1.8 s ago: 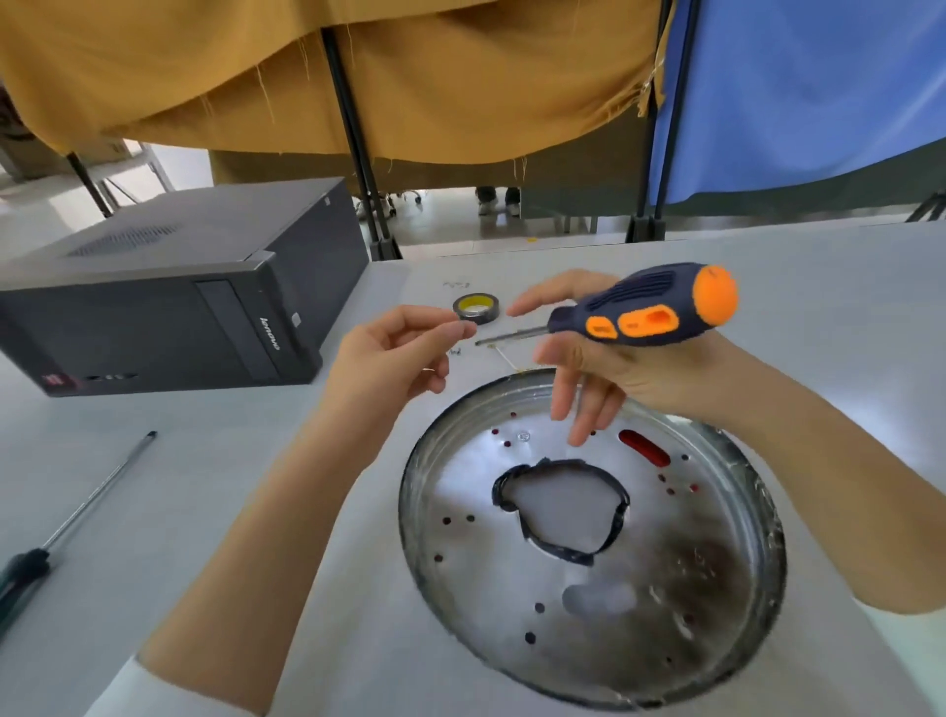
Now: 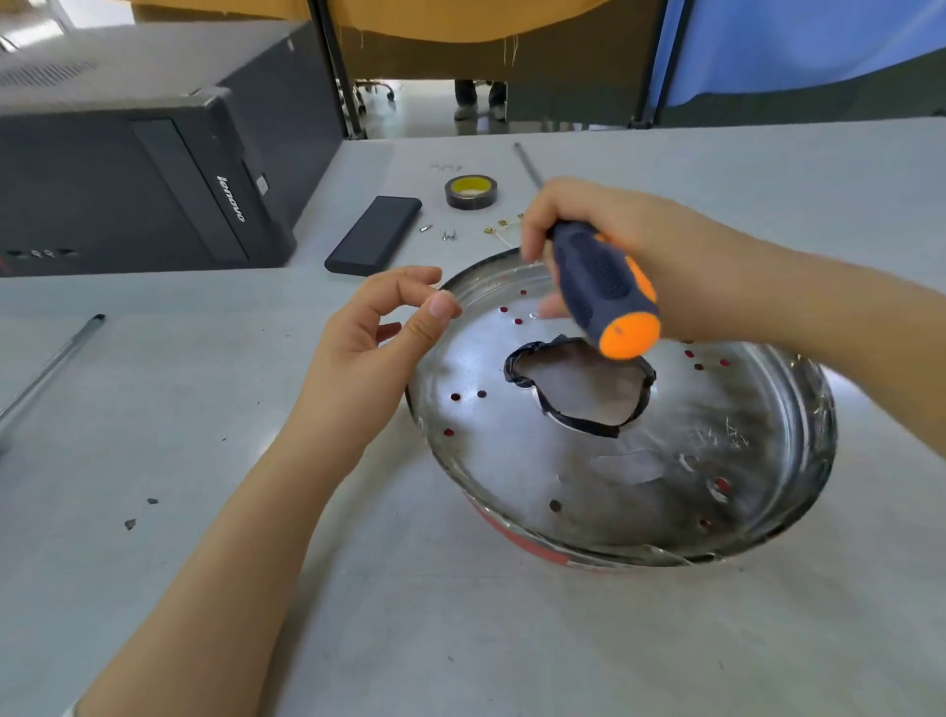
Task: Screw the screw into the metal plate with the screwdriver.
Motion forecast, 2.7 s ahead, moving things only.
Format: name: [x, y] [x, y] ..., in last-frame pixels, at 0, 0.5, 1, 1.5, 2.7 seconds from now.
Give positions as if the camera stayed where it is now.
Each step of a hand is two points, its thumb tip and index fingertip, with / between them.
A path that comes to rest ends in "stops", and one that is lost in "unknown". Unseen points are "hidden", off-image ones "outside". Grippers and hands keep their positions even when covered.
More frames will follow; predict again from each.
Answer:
orange and navy screwdriver: [585, 266] [652, 259] [695, 255] [695, 255] hidden
small silver screw: hidden hidden hidden [450, 295] [542, 380]

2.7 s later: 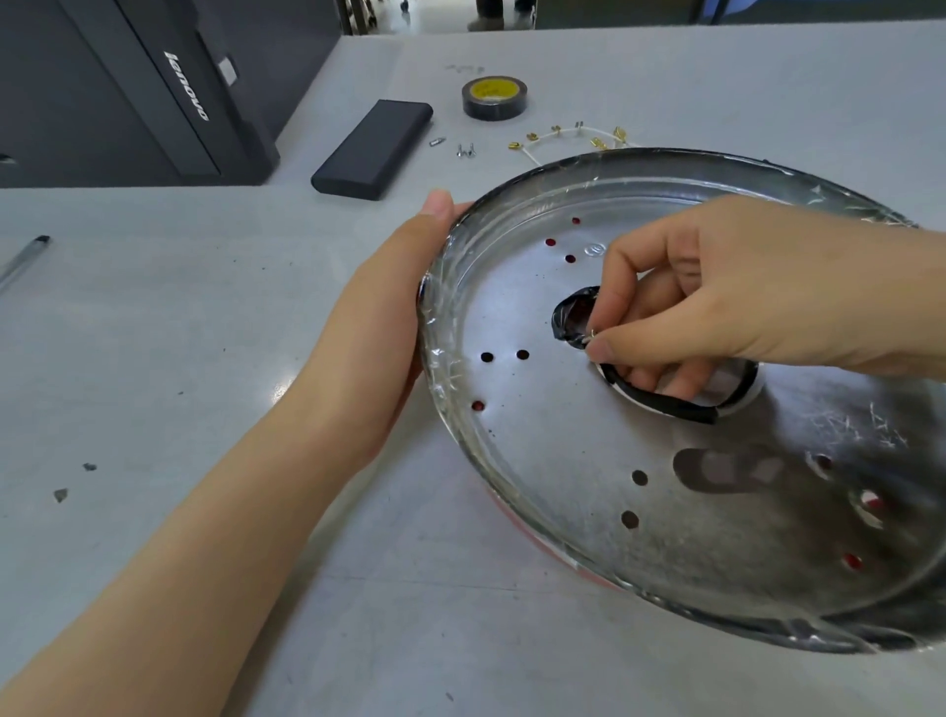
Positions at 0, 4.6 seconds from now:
round metal plate on red base: [707, 399] [728, 412]
left hand: [450, 206]/[530, 228] [472, 276]/[515, 220]

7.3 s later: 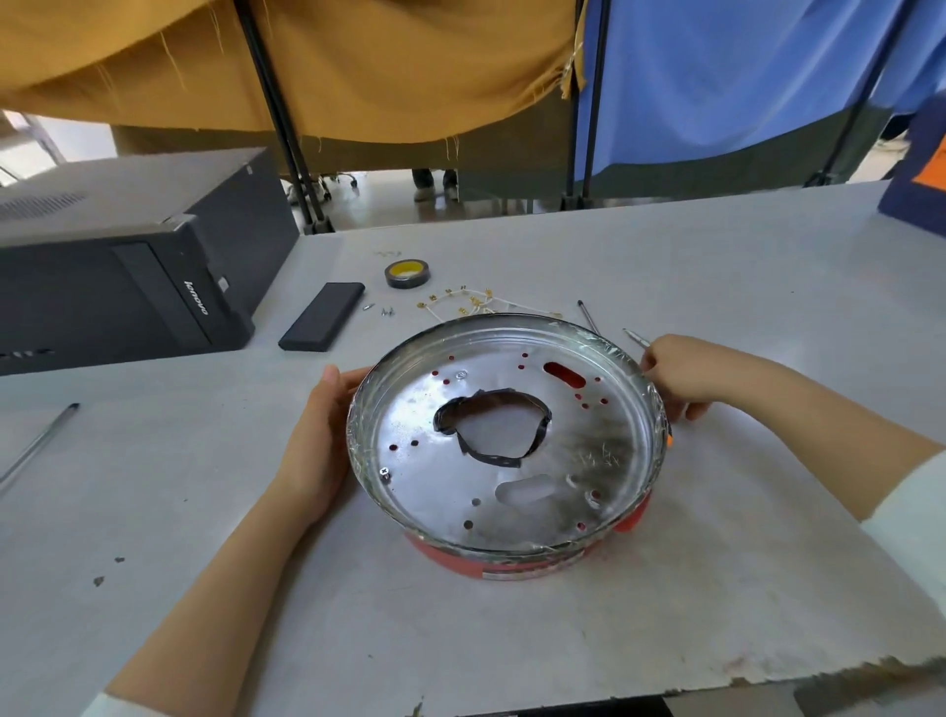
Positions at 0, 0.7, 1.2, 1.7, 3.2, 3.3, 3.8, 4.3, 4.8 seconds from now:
orange and navy screwdriver: [591, 321] [582, 181] [466, 94] [347, 214] [280, 235] [278, 242] [280, 246] [271, 249] [262, 253]
left hand: [337, 364]/[399, 374] [343, 369]/[400, 376] [366, 371]/[403, 389] stops
right hand: [639, 389]/[648, 404] [595, 191]/[608, 158] outside [313, 91]/[311, 39] [222, 130]/[177, 88] [207, 166]/[192, 116] [196, 153]/[197, 112] [189, 146]/[194, 111] [185, 120]/[166, 117]

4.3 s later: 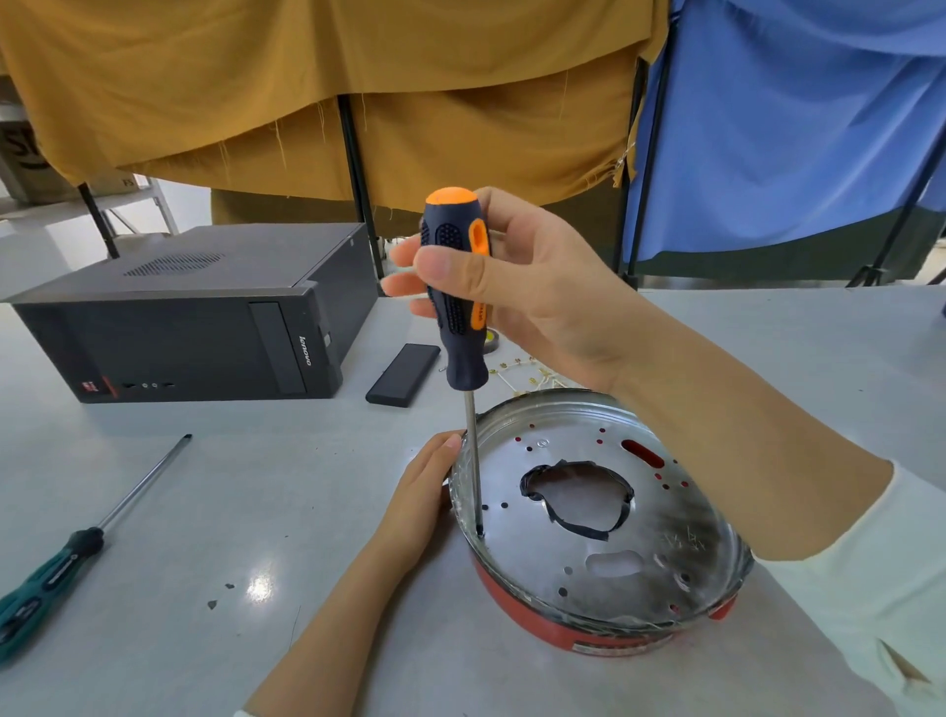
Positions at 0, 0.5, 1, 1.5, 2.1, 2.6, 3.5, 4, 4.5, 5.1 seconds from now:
orange and navy screwdriver: [464, 343] [462, 347] [462, 347] [471, 345] [469, 346] [469, 346] [481, 344] [495, 342] [465, 342] [472, 343]
left hand: [457, 438]/[485, 445] [454, 434]/[486, 443] [469, 451]/[484, 425] [472, 453]/[487, 429] [471, 453]/[486, 432] [472, 453]/[490, 431] [474, 453]/[488, 431] [473, 458]/[487, 439] [472, 457]/[491, 433] [475, 458]/[496, 437]
right hand: [424, 269]/[421, 241] [431, 254]/[408, 247] [450, 248]/[401, 247] [470, 223]/[405, 235] [454, 236]/[409, 238] [465, 222]/[406, 235] [440, 243]/[452, 242] [435, 206]/[476, 248] [393, 231]/[426, 248] [410, 245]/[435, 249]

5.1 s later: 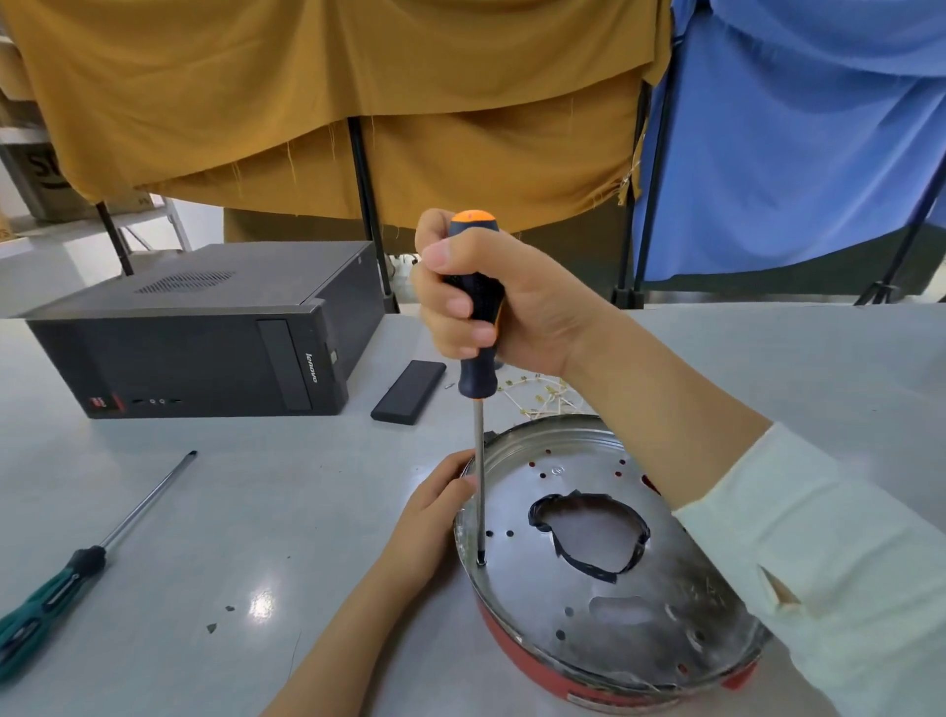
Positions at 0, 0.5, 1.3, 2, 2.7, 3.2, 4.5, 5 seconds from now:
orange and navy screwdriver: [477, 365] [497, 366] [537, 357] [517, 362] [518, 359] [516, 360] [513, 370] [500, 365]
round metal plate on red base: [609, 550] [614, 550] [631, 538] [630, 544] [629, 544] [634, 549] [636, 554] [637, 557]
left hand: [480, 479]/[502, 457] [481, 478]/[500, 445] [506, 465]/[536, 434] [503, 468]/[529, 439] [500, 470]/[528, 438] [505, 472]/[533, 438] [500, 480]/[526, 447] [500, 476]/[532, 440]
right hand: [416, 268]/[441, 272] [460, 243]/[481, 259] [499, 243]/[523, 273] [485, 240]/[506, 274] [482, 236]/[498, 265] [473, 218]/[500, 254] [453, 221]/[490, 271] [439, 224]/[462, 270]

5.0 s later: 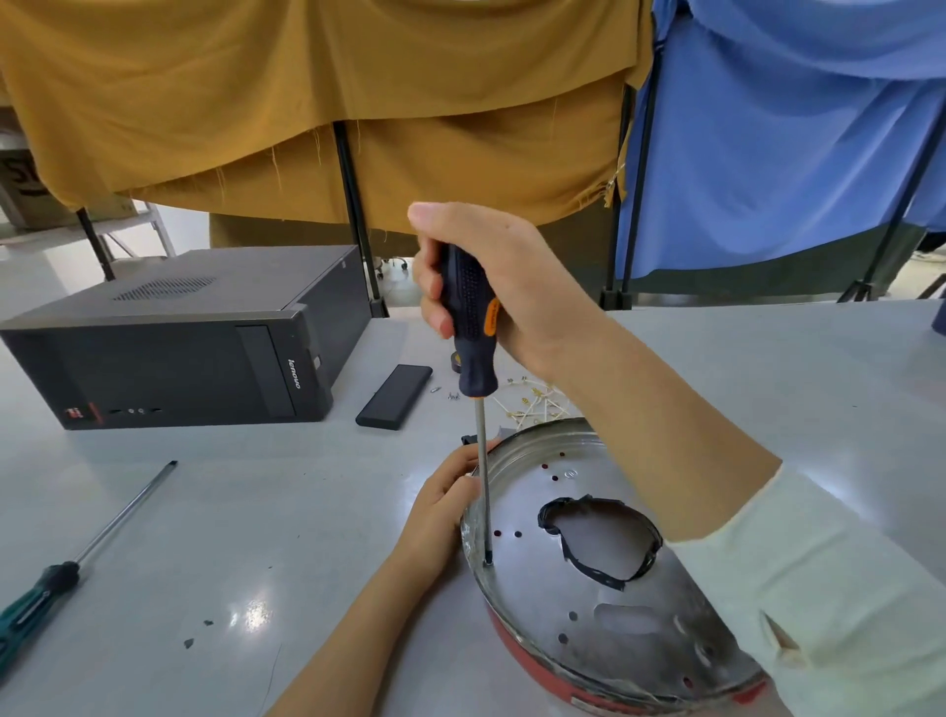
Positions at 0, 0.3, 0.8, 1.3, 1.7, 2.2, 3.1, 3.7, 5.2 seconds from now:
orange and navy screwdriver: [476, 367] [482, 368] [480, 379] [478, 374] [473, 372] [491, 371] [488, 375] [502, 374] [502, 379]
round metal plate on red base: [621, 557] [620, 557] [621, 558] [621, 551] [621, 548] [625, 559] [626, 564] [628, 558] [639, 565]
left hand: [483, 479]/[515, 442] [495, 473]/[515, 449] [500, 478]/[515, 451] [497, 488]/[511, 448] [498, 478]/[506, 445] [488, 480]/[513, 451] [499, 484]/[521, 447] [509, 482]/[509, 443] [504, 492]/[522, 455]
right hand: [411, 225]/[436, 271] [432, 242]/[448, 266] [450, 241]/[463, 281] [411, 225]/[442, 272] [414, 223]/[424, 281] [459, 238]/[472, 275] [461, 225]/[462, 280] [455, 226]/[483, 272] [445, 226]/[447, 268]

